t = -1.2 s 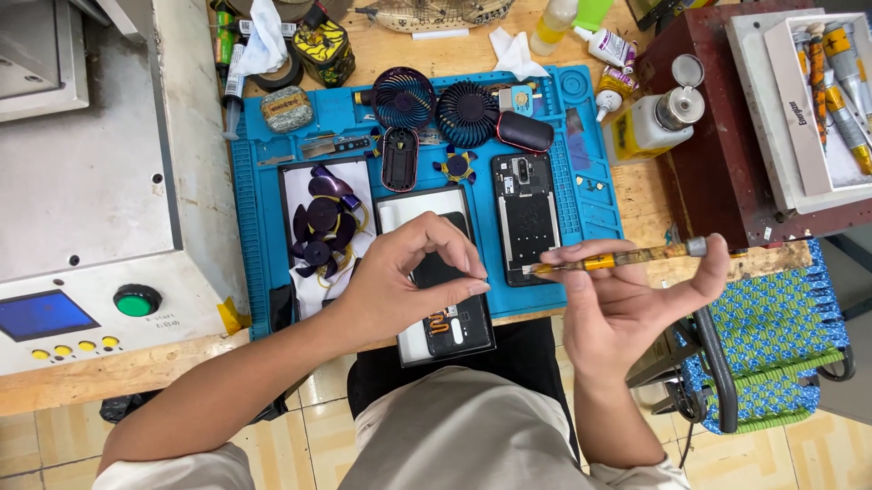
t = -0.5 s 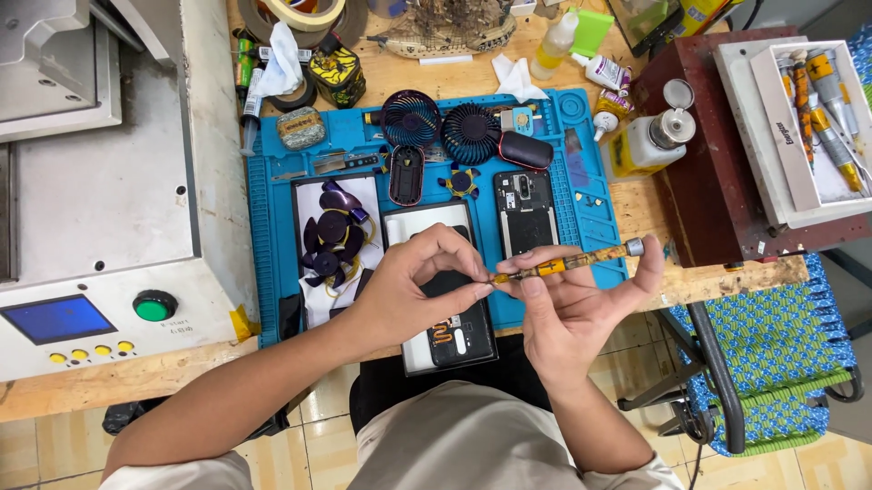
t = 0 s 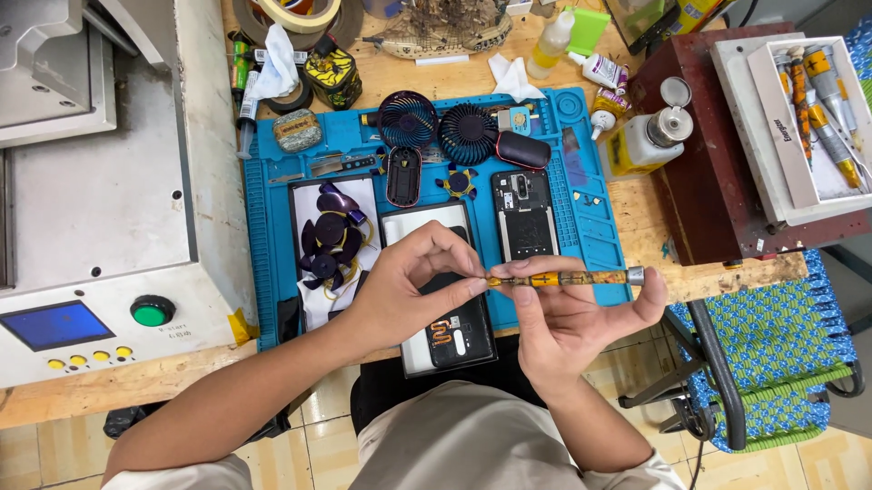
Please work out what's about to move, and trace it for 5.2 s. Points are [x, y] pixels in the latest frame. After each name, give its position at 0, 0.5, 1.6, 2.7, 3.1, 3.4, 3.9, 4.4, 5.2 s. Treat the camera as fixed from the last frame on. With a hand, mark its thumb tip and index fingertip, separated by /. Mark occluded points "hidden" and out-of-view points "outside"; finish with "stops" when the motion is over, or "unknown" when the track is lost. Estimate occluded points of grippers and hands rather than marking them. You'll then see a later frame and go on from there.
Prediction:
yellow-orange precision screwdriver: [565, 278] [566, 270] [566, 279] [588, 137] [578, 139] [575, 139] [576, 149] [593, 179] [569, 158]
left hand: [481, 286]/[465, 272] [484, 294]/[468, 277] [481, 288]/[467, 284] [483, 347]/[481, 356] [494, 339]/[489, 342] [494, 338]/[486, 342] [509, 338]/[497, 337] [494, 315]/[514, 313] [438, 247]/[446, 230]
right hand: [519, 282]/[635, 271] [527, 277]/[638, 253] [520, 281]/[640, 274] [562, 157]/[609, 108] [557, 161]/[595, 110] [555, 162]/[590, 110] [563, 174]/[603, 127] [579, 185]/[615, 156] [566, 170]/[595, 136]

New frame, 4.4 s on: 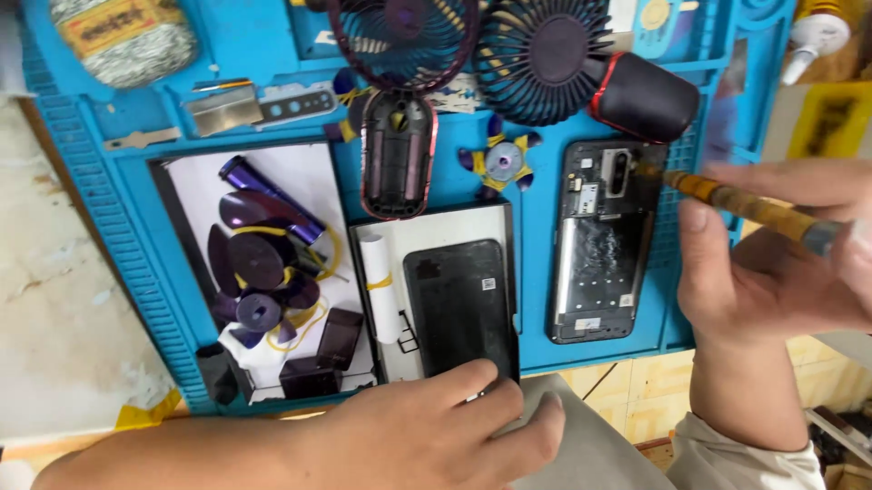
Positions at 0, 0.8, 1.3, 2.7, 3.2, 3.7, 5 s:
yellow-orange precision screwdriver: [749, 207] [742, 191] [773, 196] outside [702, 209] [664, 173] outside
left hand: [525, 458]/[548, 414] [440, 314]/[458, 296] [401, 300]/[455, 297] [423, 295]/[395, 293] [444, 347]/[425, 260] [441, 346]/[431, 266] [449, 359]/[434, 270]
right hand: [706, 191]/[836, 196] [706, 183]/[869, 210] [727, 189]/outside [753, 209]/[870, 193] [679, 216]/[677, 168] [603, 184]/[660, 125] outside

